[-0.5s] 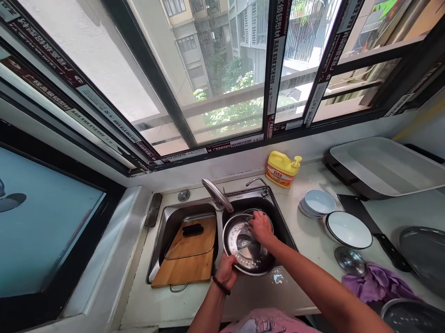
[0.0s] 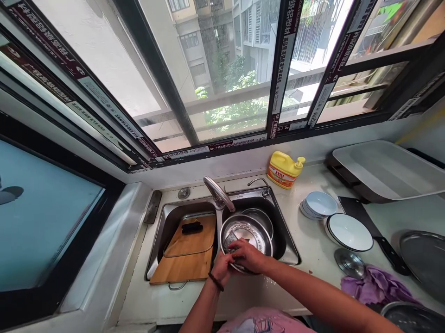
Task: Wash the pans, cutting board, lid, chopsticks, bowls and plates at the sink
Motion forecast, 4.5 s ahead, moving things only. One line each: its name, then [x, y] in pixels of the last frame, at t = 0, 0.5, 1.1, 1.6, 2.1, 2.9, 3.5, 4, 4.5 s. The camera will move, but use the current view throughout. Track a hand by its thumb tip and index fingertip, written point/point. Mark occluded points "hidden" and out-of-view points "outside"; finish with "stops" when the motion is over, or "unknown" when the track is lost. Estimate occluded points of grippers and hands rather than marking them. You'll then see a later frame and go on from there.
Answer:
round steel plate: [245, 242] [240, 237] [248, 243] [235, 231] [244, 238] [237, 235] [232, 228] [235, 229] [302, 257]
gray dishcloth: [234, 247] [239, 256] [233, 231] [233, 249] [229, 229] [252, 237] [311, 263] hidden hidden
left hand: [236, 260]/[235, 246] [234, 249]/[229, 238] [242, 258]/[235, 239] [222, 238]/[224, 236] [228, 243]/[231, 241] [228, 246]/[225, 237] [224, 242]/[223, 236] [225, 245]/[226, 238] [282, 247]/[280, 244]
right hand: [232, 259]/[227, 261] [249, 258]/[242, 257] [231, 233]/[230, 232] [238, 257]/[232, 256] [227, 244]/[220, 239] [255, 241]/[251, 238] [314, 269]/[310, 261] [264, 235]/[259, 229] [257, 241]/[258, 234]

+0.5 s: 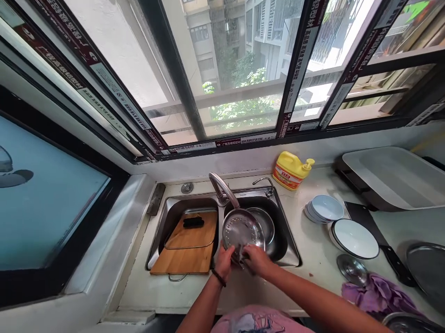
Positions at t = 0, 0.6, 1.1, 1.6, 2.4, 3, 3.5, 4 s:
round steel plate: [243, 235] [250, 242] [237, 229] [246, 237] [239, 233] [234, 226] [238, 228] [304, 260]
gray dishcloth: [239, 254] [235, 229] [234, 247] [231, 226] [254, 236] [313, 266] hidden hidden
left hand: [236, 247]/[231, 235] [244, 256]/[236, 237] [224, 235]/[225, 233] [230, 241]/[232, 239] [229, 244]/[227, 234] [225, 240]/[224, 233] [227, 242]/[227, 235] [283, 249]/[282, 245]
right hand: [249, 257]/[243, 255] [233, 231]/[232, 229] [239, 255]/[233, 254] [229, 242]/[221, 236] [257, 241]/[252, 237] [316, 272]/[311, 264] [266, 235]/[261, 229] [259, 240]/[260, 234]

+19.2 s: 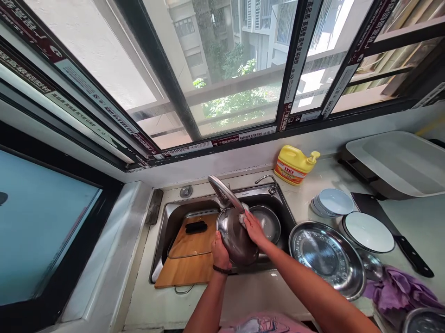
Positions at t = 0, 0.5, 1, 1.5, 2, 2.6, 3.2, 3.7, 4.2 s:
round steel plate: [238, 235] [244, 227] [238, 231] [247, 239] [237, 234] [243, 237] [222, 232] [303, 255] [321, 259]
gray dishcloth: [243, 219] [257, 249] [262, 232] [247, 222] [241, 222] [235, 221] [268, 236] hidden hidden
left hand: [217, 233]/[224, 234] [260, 248]/[255, 251] [227, 240]/[225, 238] [241, 256]/[238, 241] [234, 256]/[231, 241] [235, 256]/[233, 246] [216, 244]/[214, 241] [280, 243]/[277, 242] [297, 246]/[287, 244]
right hand: [242, 219]/[241, 212] [255, 226]/[248, 233] [255, 230]/[258, 231] [240, 231]/[241, 222] [248, 238]/[240, 226] [235, 236]/[230, 225] [264, 236]/[256, 232] unknown

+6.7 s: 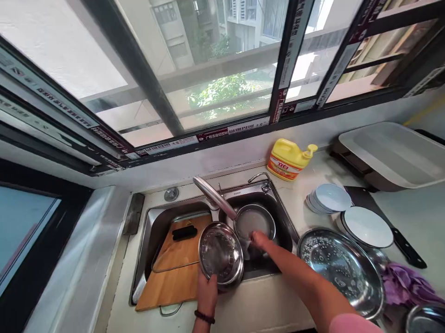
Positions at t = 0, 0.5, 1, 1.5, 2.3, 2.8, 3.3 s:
round steel plate: [220, 255] [246, 246] [249, 250] [244, 250] [234, 244] [228, 237] [229, 232]
gray dishcloth: [252, 246] [241, 232] [240, 231] [247, 235] [242, 235] [245, 240] [226, 246]
left hand: [214, 274]/[211, 260] [242, 257]/[235, 245] [243, 265]/[237, 249] [238, 267]/[232, 251] [219, 249]/[218, 243] [217, 243]/[215, 241] [222, 245]/[220, 243]
right hand: [251, 245]/[252, 243] [237, 234]/[236, 230] [239, 233]/[240, 231] [244, 236]/[241, 236] [245, 249]/[239, 249] [243, 264]/[235, 260] [236, 260]/[232, 261]

